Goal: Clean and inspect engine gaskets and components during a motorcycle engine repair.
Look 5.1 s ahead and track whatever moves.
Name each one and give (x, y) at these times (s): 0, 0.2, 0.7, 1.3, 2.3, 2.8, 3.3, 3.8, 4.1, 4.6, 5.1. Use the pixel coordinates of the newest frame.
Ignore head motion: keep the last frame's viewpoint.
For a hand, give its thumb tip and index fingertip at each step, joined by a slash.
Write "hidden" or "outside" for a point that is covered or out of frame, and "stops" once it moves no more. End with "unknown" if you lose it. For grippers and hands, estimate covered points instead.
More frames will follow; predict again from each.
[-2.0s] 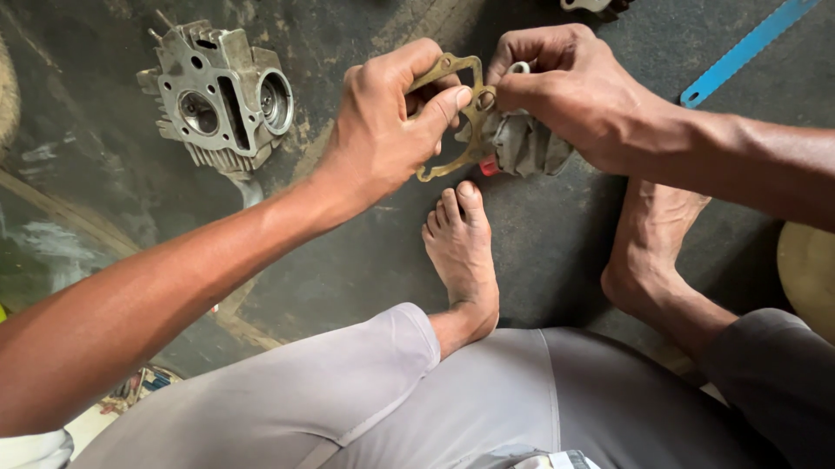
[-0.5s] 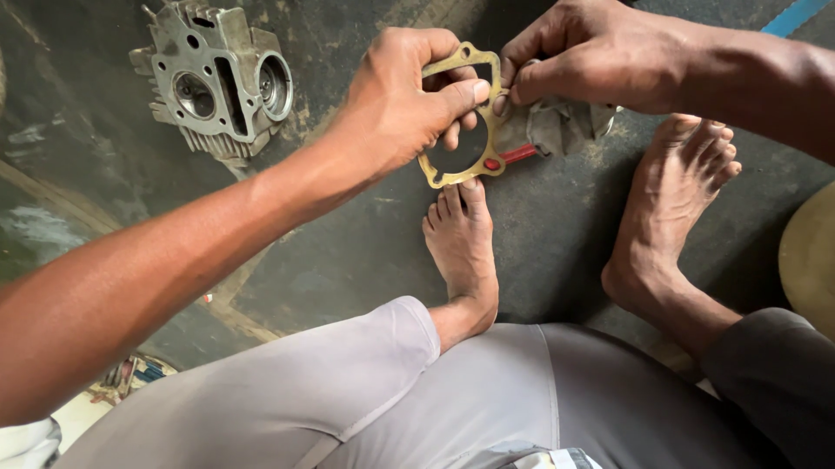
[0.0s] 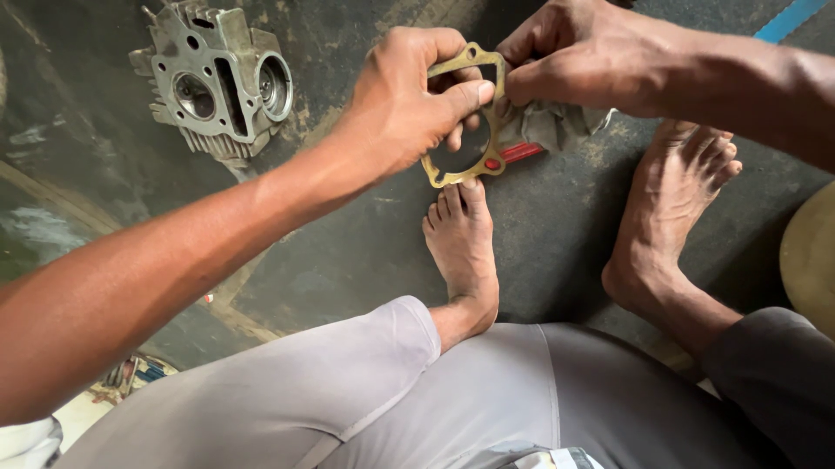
yellowish engine gasket: (465, 113) (464, 111) (459, 104) (459, 94) (371, 238) (383, 190) (424, 149) (458, 25) (455, 9) (457, 19) (463, 2)
grey cleaning rag: (555, 125) (555, 123) (562, 117) (537, 83) hidden hidden hidden (563, 36) (561, 44) (569, 2) (586, 44)
left hand: (487, 86)/(476, 93) (488, 85)/(476, 93) (476, 74)/(465, 85) (478, 66)/(466, 81) (375, 244)/(368, 242) (396, 196)/(386, 193) (432, 153)/(424, 158) outside/(467, 1) outside outside outside
right hand: (510, 94)/(494, 101) (507, 94)/(498, 105) (535, 104)/(509, 89) (516, 110)/(501, 75) (399, 260)/(401, 258) (429, 217)/(431, 211) (464, 190)/(466, 179) (547, 20)/outside (520, 12)/outside outside outside

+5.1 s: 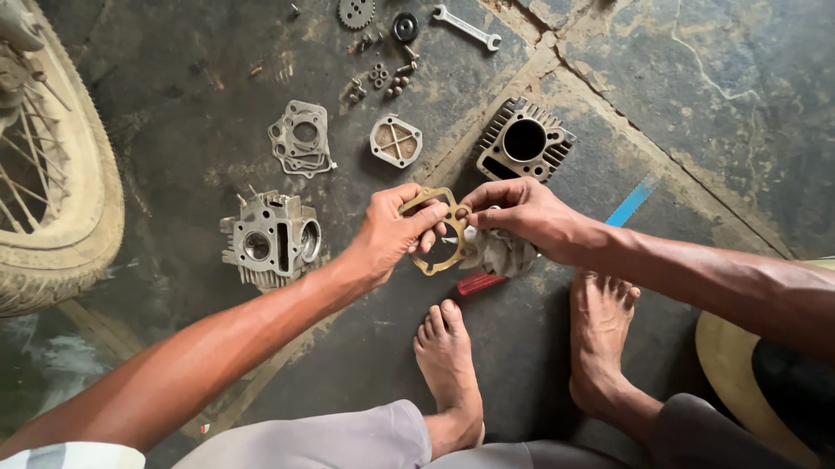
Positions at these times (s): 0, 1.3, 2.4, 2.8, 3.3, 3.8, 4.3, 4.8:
yellowish engine gasket: (436, 229) (448, 228) (447, 228) (450, 232) (449, 236) (448, 234) (447, 232) (452, 238)
left hand: (444, 208)/(444, 210) (455, 210)/(452, 215) (450, 209)/(449, 213) (454, 213)/(451, 218) (456, 217)/(454, 222) (454, 216)/(453, 221) (451, 212)/(450, 219) (458, 218)/(456, 223)
right hand: (472, 221)/(459, 215) (480, 215)/(475, 214) (487, 217)/(473, 212) (478, 209)/(478, 214) (477, 217)/(479, 221) stops

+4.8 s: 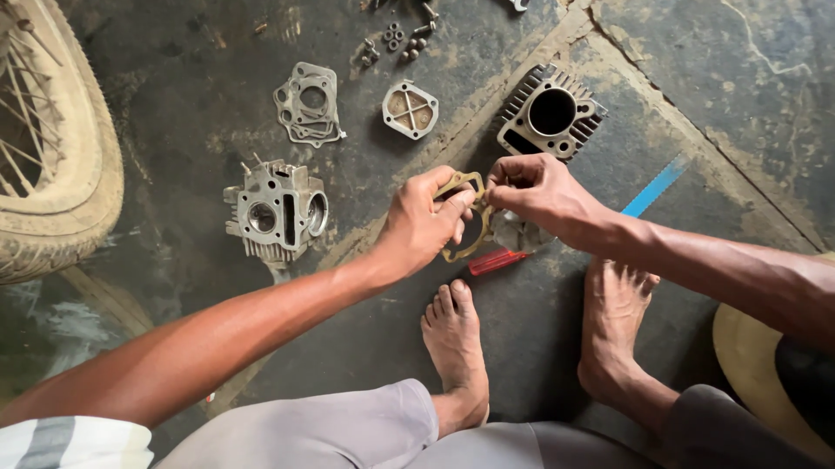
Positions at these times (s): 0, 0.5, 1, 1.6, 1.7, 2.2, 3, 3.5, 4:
yellowish engine gasket: (463, 215) (466, 211) (468, 212) (464, 210) (464, 210) (466, 215) (462, 213) (448, 211) (443, 230)
grey cleaning rag: (518, 229) (517, 242) (507, 242) (503, 241) (504, 242) (505, 247) (504, 245) (527, 221) (475, 228)
left hand: (471, 194)/(469, 199) (471, 190)/(471, 195) (476, 194)/(474, 202) (472, 193)/(470, 197) (472, 194)/(472, 197) (472, 197)/(468, 204) (469, 196)/(467, 201) (452, 190)/(449, 195) (450, 209)/(452, 214)
right hand: (492, 196)/(489, 199) (492, 213)/(481, 204) (488, 196)/(488, 201) (486, 193)/(478, 197) (487, 192)/(476, 198) (482, 203)/(473, 204) (489, 198)/(480, 202) (515, 179)/(504, 188) (470, 235)/(459, 197)

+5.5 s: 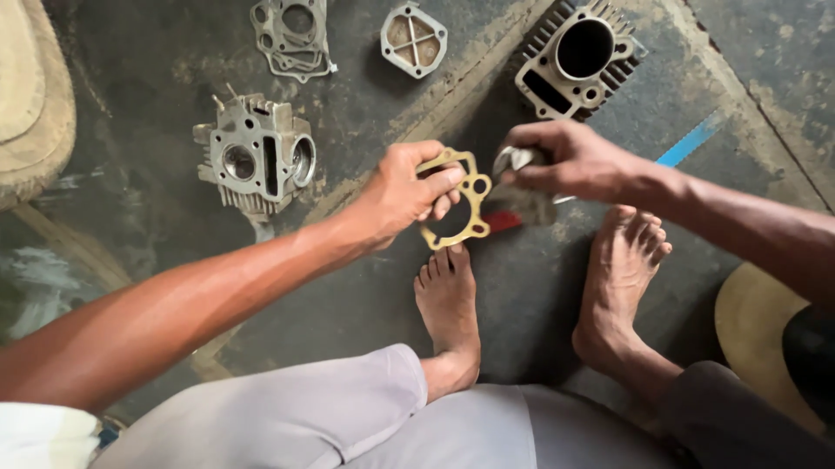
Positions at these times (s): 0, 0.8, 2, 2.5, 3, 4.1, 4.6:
yellowish engine gasket: (453, 198) (452, 201) (455, 192) (453, 173) (457, 179) (442, 205) (423, 259)
grey cleaning rag: (523, 184) (530, 196) (511, 203) (515, 196) (514, 185) (473, 174) (511, 130)
left hand: (463, 174)/(462, 182) (460, 178)/(457, 184) (462, 174)/(464, 175) (461, 152)/(461, 157) (469, 162)/(468, 168) (448, 189)/(446, 194) (423, 250)/(427, 253)
right hand: (509, 184)/(499, 179) (509, 183)/(489, 175) (491, 173)/(488, 182) (495, 167)/(483, 163) (509, 125)/(484, 158) (462, 205)/(463, 174) (493, 150)/(492, 136)

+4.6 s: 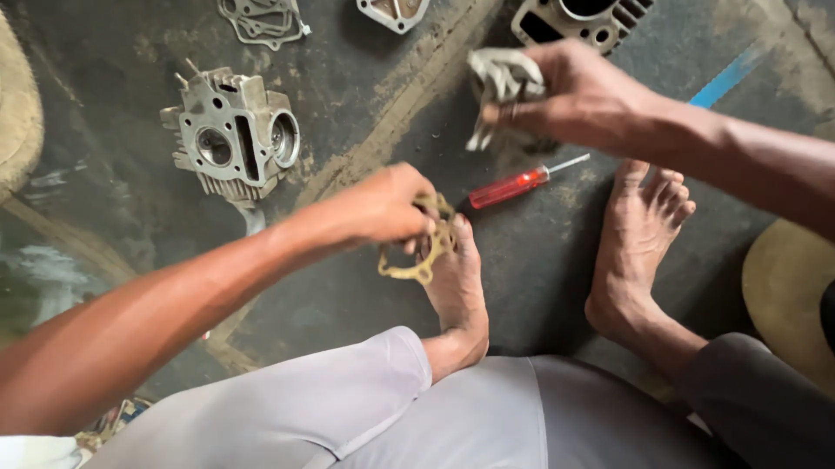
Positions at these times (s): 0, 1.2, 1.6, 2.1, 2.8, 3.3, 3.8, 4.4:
yellowish engine gasket: (420, 240) (423, 196) (440, 215) (437, 221) (430, 258) (429, 243) stops
grey cleaning rag: (506, 91) (484, 165) (483, 170) (459, 176) (523, 143) (473, 214) (466, 215) (457, 203)
left hand: (420, 231)/(425, 233) (431, 183)/(436, 182) (447, 199)/(449, 197) (439, 201)/(446, 198) (438, 249)/(435, 252) (441, 228)/(446, 230) (443, 226)/(449, 224) (448, 234)/(446, 237)
right hand: (486, 118)/(485, 100) (466, 175)/(458, 128) (466, 179)/(462, 166) (460, 207)/(447, 154) (502, 147)/(493, 139) (467, 218)/(452, 206) (463, 214)/(460, 217) (458, 212)/(459, 210)

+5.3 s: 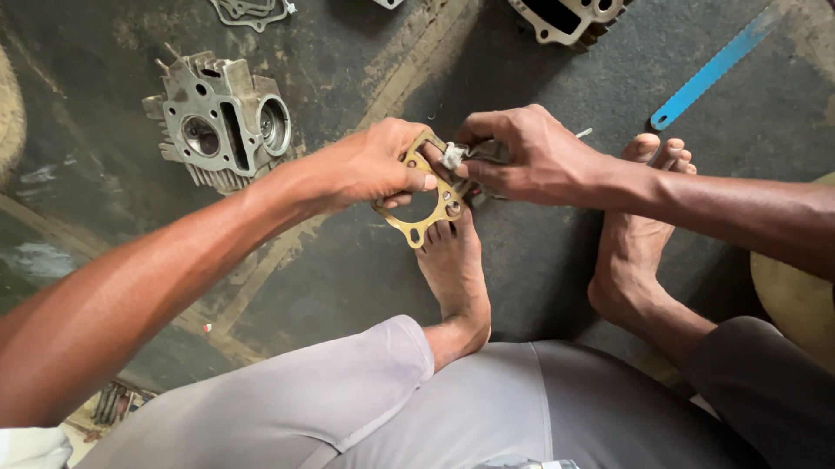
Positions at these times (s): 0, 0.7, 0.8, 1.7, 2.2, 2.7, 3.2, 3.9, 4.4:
yellowish engine gasket: (423, 189) (423, 182) (423, 179) (431, 217) (416, 172) (426, 205) (418, 156) (427, 160) (431, 164)
grey cleaning rag: (467, 162) (467, 168) (470, 163) (437, 167) (502, 134) (430, 162) (502, 161) (481, 137) (479, 101)
left hand: (433, 185)/(439, 175) (430, 172)/(434, 165) (428, 173)/(431, 165) (435, 210)/(430, 212) (421, 169)/(430, 163) (417, 197)/(437, 187) (425, 152)/(429, 144) (438, 150)/(446, 138) (435, 158)/(439, 147)
right hand: (463, 169)/(464, 154) (477, 184)/(463, 160) (476, 177)/(464, 151) (447, 180)/(437, 152) (495, 164)/(489, 148) (444, 158)/(447, 136) (500, 168)/(501, 152) (456, 128)/(464, 129) (465, 94)/(465, 84)

